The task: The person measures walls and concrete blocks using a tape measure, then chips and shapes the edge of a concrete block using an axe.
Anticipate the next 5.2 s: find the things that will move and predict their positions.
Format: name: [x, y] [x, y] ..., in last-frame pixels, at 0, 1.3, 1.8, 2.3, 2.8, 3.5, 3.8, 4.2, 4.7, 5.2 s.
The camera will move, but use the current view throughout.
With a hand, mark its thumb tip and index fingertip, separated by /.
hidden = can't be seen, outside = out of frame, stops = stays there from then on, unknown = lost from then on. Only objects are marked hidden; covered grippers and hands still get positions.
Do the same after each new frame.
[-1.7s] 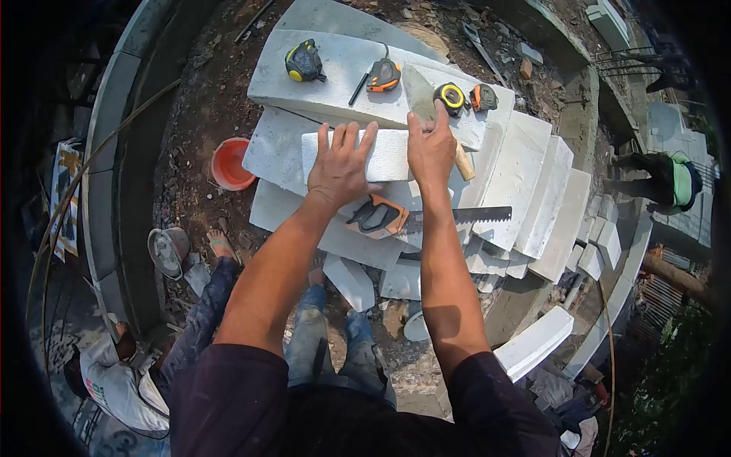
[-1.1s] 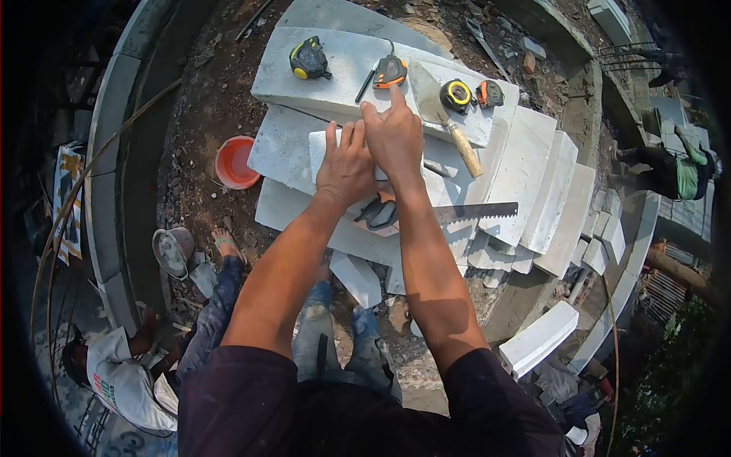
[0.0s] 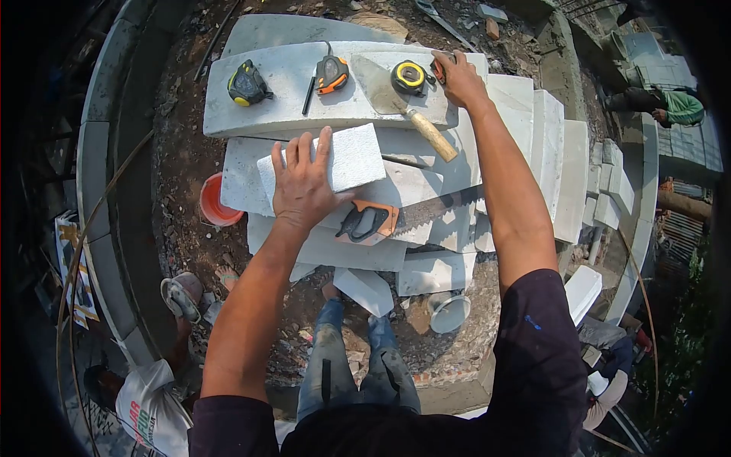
orange and black tape measure: [441, 71] [333, 169] [375, 406] [423, 447] outside outside outside outside outside outside
left hand: [350, 193]/[326, 130] [350, 194]/[325, 132] [356, 198]/[319, 138] [254, 191]/[231, 149] outside/[397, 448] outside outside outside/[462, 452] unknown
right hand: [451, 82]/[436, 52] [343, 159]/[358, 117] [370, 412]/[374, 389] [415, 428]/[423, 417] outside/[417, 452] outside outside outside outside outside

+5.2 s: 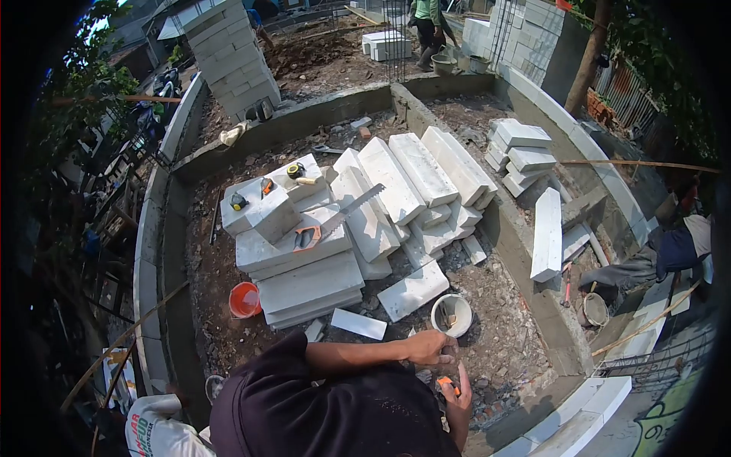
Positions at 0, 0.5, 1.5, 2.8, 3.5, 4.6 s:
orange and black tape measure: [448, 388] [481, 382] [485, 373] [478, 370] [471, 428] hidden
left hand: [452, 361]/[452, 350] [480, 370]/[465, 377] [475, 350]/[467, 353] [478, 363]/[461, 362] [426, 223]/[423, 232] [498, 362]/[490, 361]
right hand: [444, 382]/[464, 362] [479, 379]/[491, 354] [483, 369]/[493, 346] [473, 365]/[486, 340] [464, 427]/[463, 420] outside

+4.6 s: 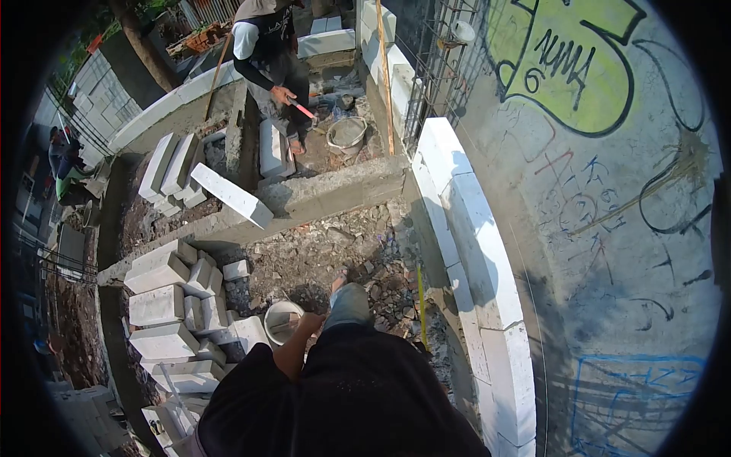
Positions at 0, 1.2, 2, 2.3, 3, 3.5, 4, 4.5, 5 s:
left hand: [322, 316]/[320, 322] [293, 267]/[295, 274] [307, 326]/[306, 333] [301, 346]/[304, 349] [293, 345]/[294, 344] [307, 373]/[314, 377] [293, 353]/[308, 353] [317, 369]/[319, 364] [304, 400]/[306, 396]
right hand: [428, 380]/[428, 381] [401, 298]/[404, 303] [370, 279]/[373, 281] [370, 282]/[373, 283] [307, 303]/[318, 271] [338, 301]/[346, 278] [351, 285]/[361, 266] [373, 299]/[385, 280] [323, 352]/[337, 323]

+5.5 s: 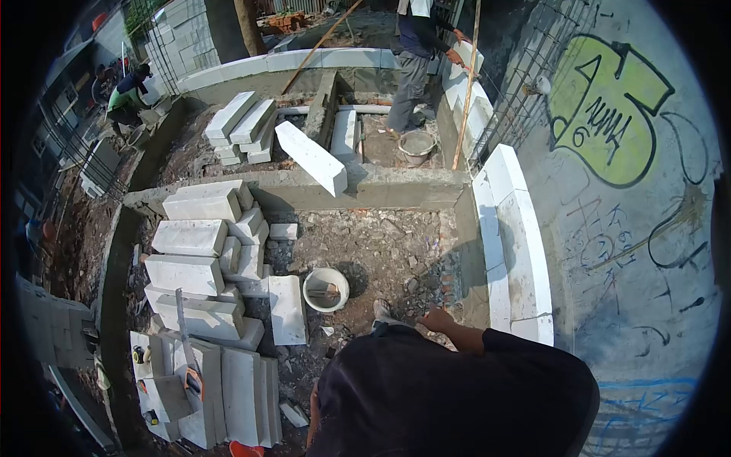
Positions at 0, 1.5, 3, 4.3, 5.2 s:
right hand: [416, 322]/[432, 304] [398, 325]/[414, 309] [329, 362]/[313, 349] [246, 414]/[235, 395] [300, 383]/[312, 361]

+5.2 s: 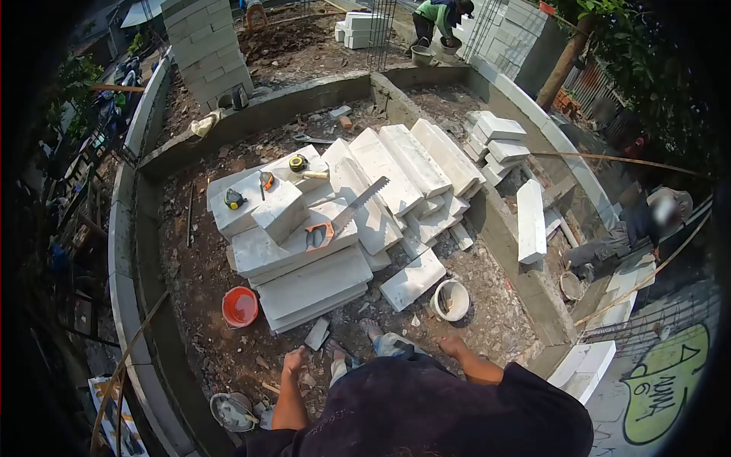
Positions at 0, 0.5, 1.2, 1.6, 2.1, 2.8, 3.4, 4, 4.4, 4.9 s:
orange and black tape measure: hidden hidden hidden hidden hidden hidden [492, 369] [412, 347] [403, 352] [421, 341]
left hand: [303, 345]/[307, 350] [338, 358]/[341, 360] [404, 357]/[390, 351] [419, 352]/[407, 350] [409, 356]/[398, 355] [413, 359]/[402, 357] [489, 352]/[477, 351] [415, 338]/[411, 347] [410, 344]/[403, 350] [429, 344]/[418, 340]
right hand: [434, 338]/[448, 333] [430, 362]/[447, 354] [486, 394]/[490, 400] [473, 402]/[474, 406] [476, 390]/[478, 393] [477, 376]/[482, 377] [497, 359]/[497, 353] [493, 399]/[499, 389] [477, 438]/[472, 431] [486, 436]/[481, 426]

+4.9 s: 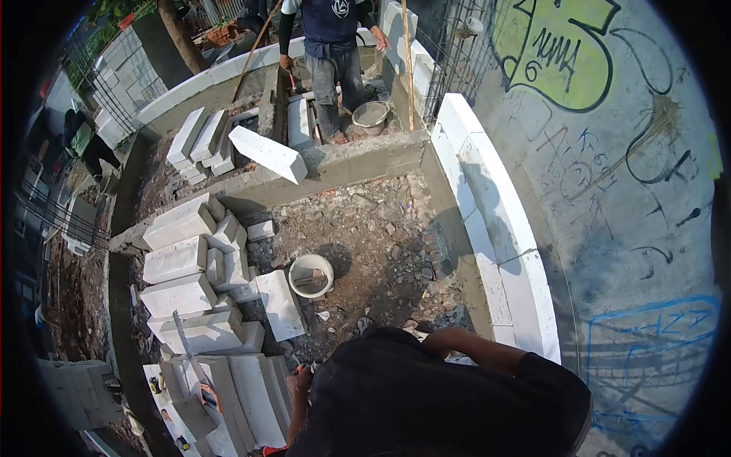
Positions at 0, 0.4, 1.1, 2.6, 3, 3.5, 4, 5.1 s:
orange and black tape measure: [304, 370] [304, 370] [291, 345] [476, 197] [485, 200] [462, 134] [456, 111] [457, 114]
left hand: [308, 366]/[304, 370] [309, 369]/[306, 372] [288, 339]/[282, 333] [443, 124]/[440, 124] [422, 89]/[421, 95] [425, 69]/[425, 71] [421, 61]/[420, 64] [421, 63]/[421, 65]
right hand: [433, 365]/[422, 357] [431, 364]/[419, 357] [396, 313]/[386, 303] [470, 197]/[476, 186] [484, 196]/[481, 200] [459, 129]/[460, 135] [453, 107]/[455, 113] [454, 111]/[457, 116]

